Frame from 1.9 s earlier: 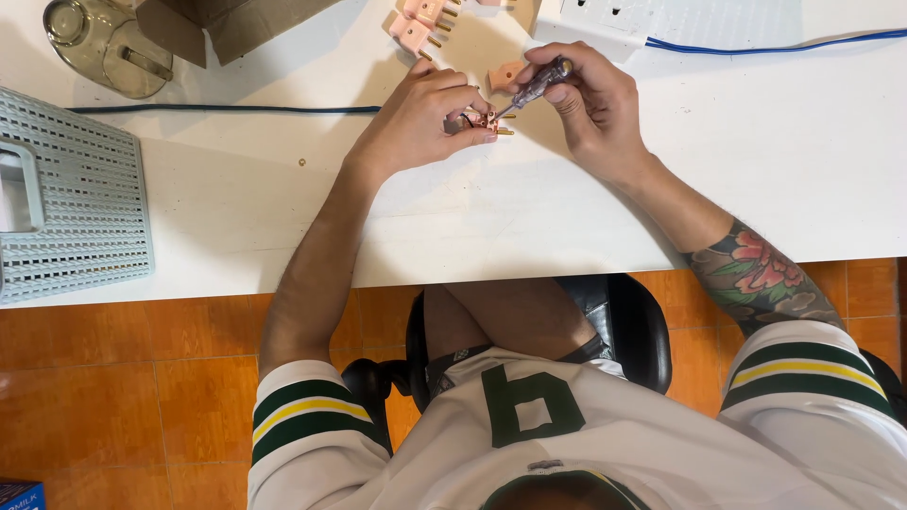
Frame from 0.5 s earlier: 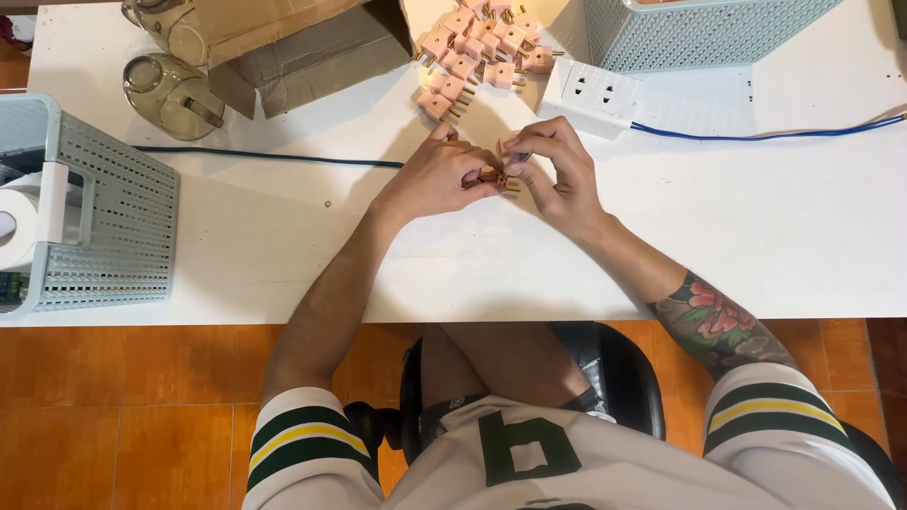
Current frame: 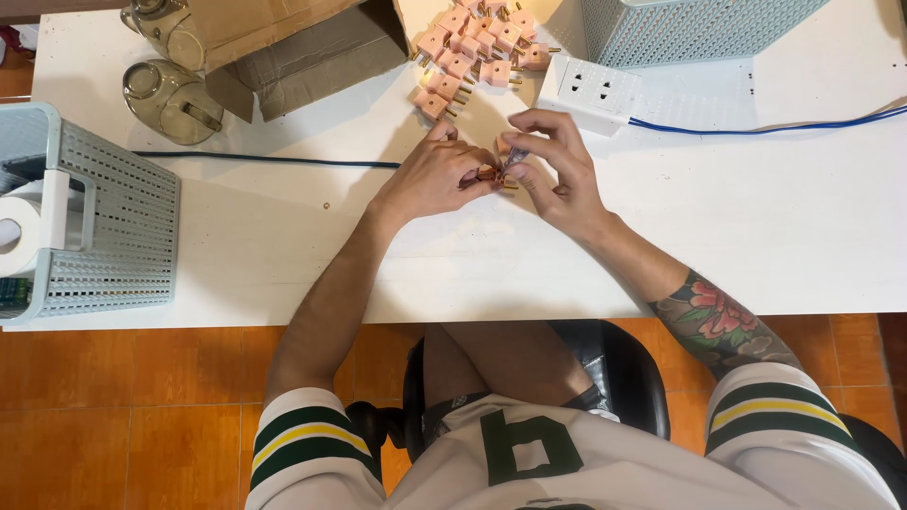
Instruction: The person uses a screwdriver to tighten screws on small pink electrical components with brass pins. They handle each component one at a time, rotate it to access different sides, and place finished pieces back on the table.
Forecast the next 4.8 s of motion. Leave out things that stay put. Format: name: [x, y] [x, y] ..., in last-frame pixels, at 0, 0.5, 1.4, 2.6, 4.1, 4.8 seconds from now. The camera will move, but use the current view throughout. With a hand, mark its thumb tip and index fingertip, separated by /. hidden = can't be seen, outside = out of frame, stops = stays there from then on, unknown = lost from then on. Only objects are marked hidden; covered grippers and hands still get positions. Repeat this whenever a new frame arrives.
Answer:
small clear-handled screwdriver: [513, 160] [525, 152] [530, 140] [539, 130] [528, 141] [528, 143]
left hand: [504, 188]/[494, 169] [505, 185]/[498, 165] [468, 147]/[463, 147] [511, 185]/[501, 182] stops
right hand: [516, 158]/[506, 132] [530, 150]/[530, 119] [531, 139]/[537, 114] [541, 127]/[552, 99] [524, 142]/[526, 125] [530, 144]/[521, 120]

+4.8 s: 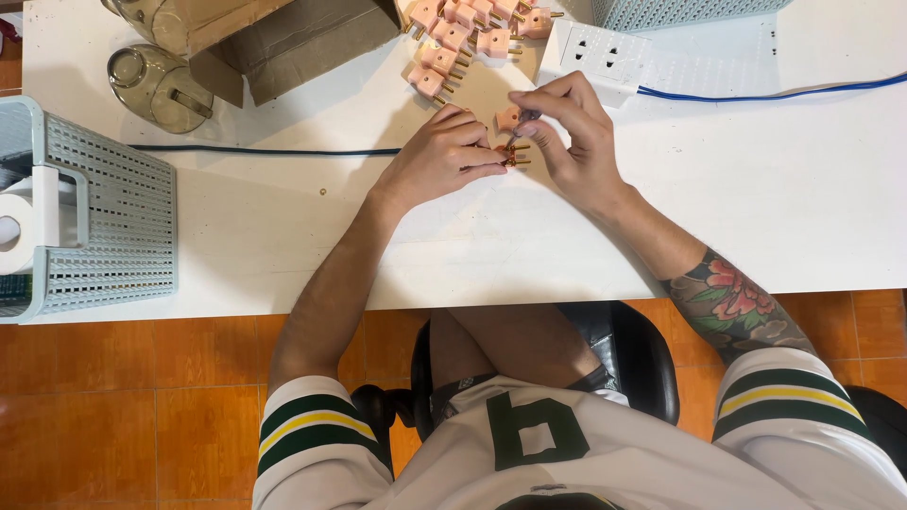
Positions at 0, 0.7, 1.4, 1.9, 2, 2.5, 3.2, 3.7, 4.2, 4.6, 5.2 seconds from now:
small clear-handled screwdriver: [524, 120] [523, 119] [524, 119] [524, 117] [522, 119] [529, 115] [529, 114] [543, 134] [526, 152] [528, 149] [535, 146]
left hand: [506, 167]/[501, 164] [506, 165]/[502, 164] [508, 165]/[496, 166] [503, 173]/[496, 148] [503, 172]/[493, 145] [502, 170]/[491, 136] [505, 170]/[498, 138] [497, 171]/[489, 131] [497, 171]/[495, 132] [498, 172]/[495, 133] [488, 157]/[487, 134]
right hand: [526, 122]/[516, 96] [523, 122]/[518, 95] [527, 120]/[523, 93] [535, 115]/[519, 86] [524, 118]/[516, 93] [540, 114]/[526, 82] [537, 113]/[538, 66] [508, 135]/[518, 121] [505, 158]/[511, 143] [508, 157]/[511, 141] [501, 164]/[507, 133]

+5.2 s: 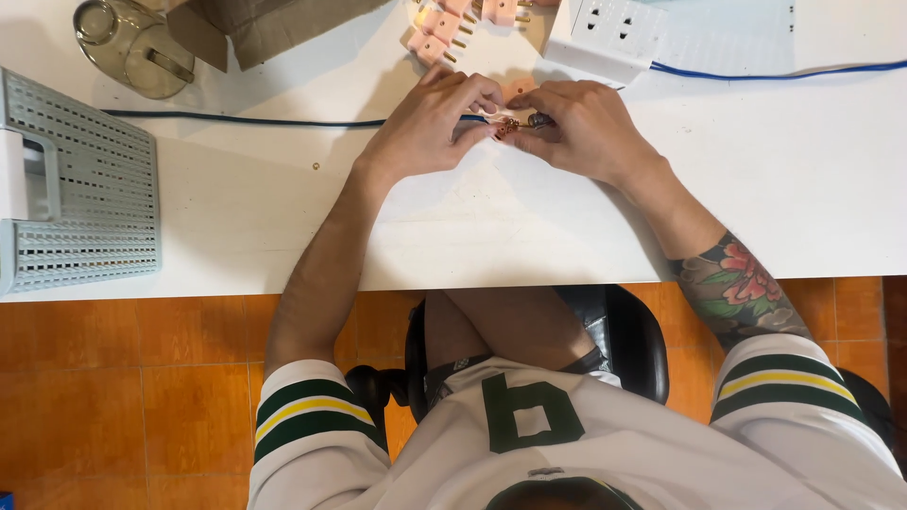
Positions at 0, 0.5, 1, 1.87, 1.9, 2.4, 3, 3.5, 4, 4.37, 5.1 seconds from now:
small clear-handled screwdriver: [543, 120] [540, 126] [538, 128] [547, 125] [548, 122] [554, 76] [550, 83] [543, 89] [541, 94] [537, 97] [528, 102]
dark blue cable with stripped end: [291, 123] [293, 123] [294, 132] [285, 104] stops
left hand: [493, 130]/[495, 105] [484, 112]/[488, 114] [417, 78]/[456, 82] [502, 120]/[500, 96] [506, 124]/[504, 99] [514, 133]/[512, 115] [516, 133]/[499, 124] [516, 133]/[499, 123] [516, 135]/[498, 122] [516, 141]/[500, 120] [509, 138]/[499, 122]
right hand: [506, 139]/[513, 106] [503, 141]/[517, 117] [504, 138]/[514, 118] [520, 149]/[519, 112] [521, 148]/[522, 108] [550, 86]/[549, 26] [543, 91]/[556, 43] [538, 96]/[541, 53] [540, 99]/[536, 59] [529, 110]/[542, 53] [537, 98]/[520, 72]

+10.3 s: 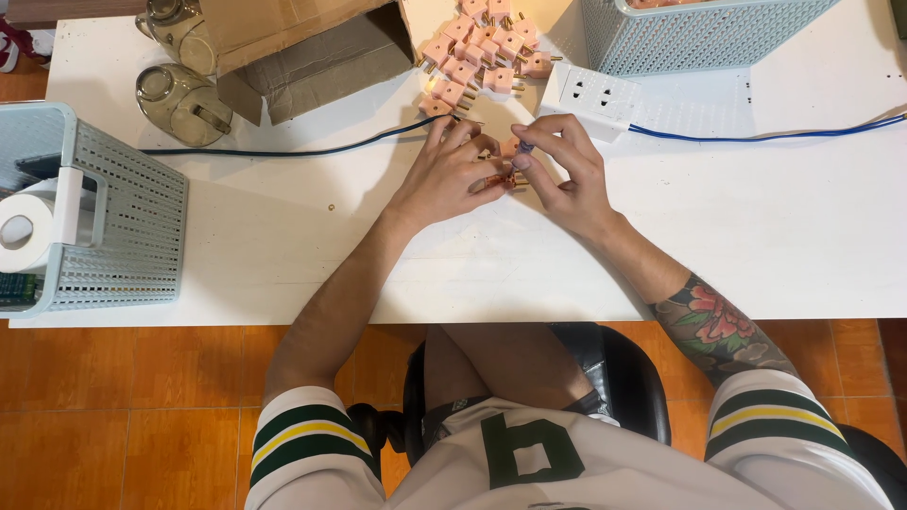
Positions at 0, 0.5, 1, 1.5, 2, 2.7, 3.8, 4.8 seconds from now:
small clear-handled screwdriver: [522, 150] [523, 150] [521, 152] [525, 148] [536, 140] [547, 157] [542, 174] [540, 178]
pink plug cover: [509, 146] [509, 146] [509, 146] [509, 146] [509, 146] [509, 146] [511, 172] [509, 173]
left hand: [511, 182]/[501, 176] [509, 182]/[499, 174] [508, 181]/[496, 175] [507, 178]/[493, 180] [512, 189]/[495, 163] [512, 191]/[499, 160] [507, 200]/[486, 152] [508, 192]/[494, 149]
right hand: [524, 153]/[516, 128] [523, 156]/[517, 131] [523, 155]/[518, 129] [525, 151]/[524, 122] [536, 144]/[541, 109] [530, 153]/[525, 124] [513, 186]/[528, 162] [512, 188]/[530, 168]

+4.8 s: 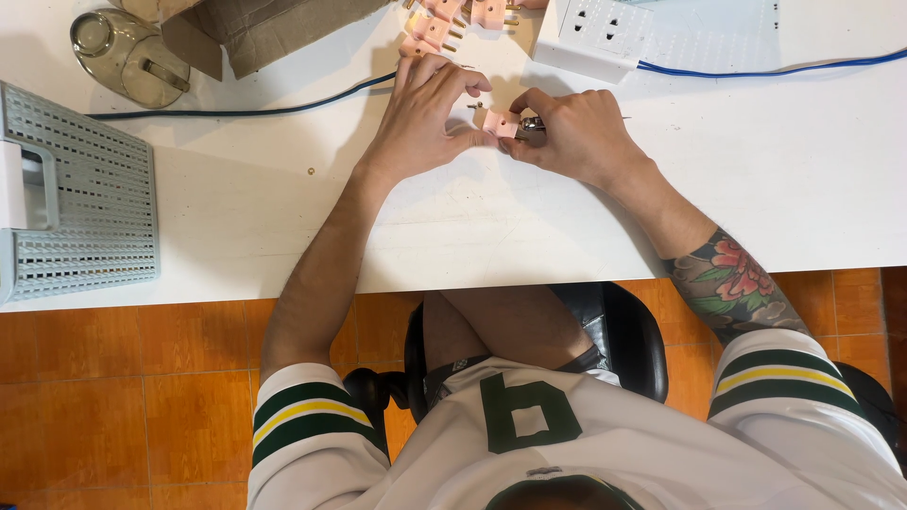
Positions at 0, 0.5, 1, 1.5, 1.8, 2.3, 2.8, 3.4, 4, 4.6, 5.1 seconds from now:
small clear-handled screwdriver: [536, 126] [536, 120] [530, 105] [505, 112] [501, 107] [503, 107] [528, 85] [532, 86] [530, 92] [542, 81] [553, 77]
pink plug body with brass pins: [499, 126] [490, 117] [437, 40] [443, 40] [445, 44] [455, 50] [481, 70] [486, 80] [486, 73] [491, 81] [496, 83]
pink plug cover: [499, 123] [489, 114] [431, 40] [432, 43] [434, 47] [447, 53] [475, 73] [480, 82] [480, 75] [486, 85] [489, 86]
left hand: [500, 143]/[483, 94] [497, 109]/[505, 77] [435, 44]/[430, 11] [433, 45]/[432, 9] [438, 48]/[438, 14] [445, 53]/[449, 21] [478, 84]/[479, 45] [484, 91]/[488, 57] [483, 88]/[487, 53] [483, 87]/[489, 48] [502, 107]/[497, 76]
right hand: [505, 139]/[525, 115] [497, 132]/[513, 91] [516, 98]/[506, 95] [484, 105]/[480, 99] [486, 105]/[484, 99] [487, 112]/[499, 105] [501, 84]/[506, 78] [505, 86]/[509, 78] [503, 89]/[504, 81] [507, 80]/[509, 83] [509, 72]/[519, 94]

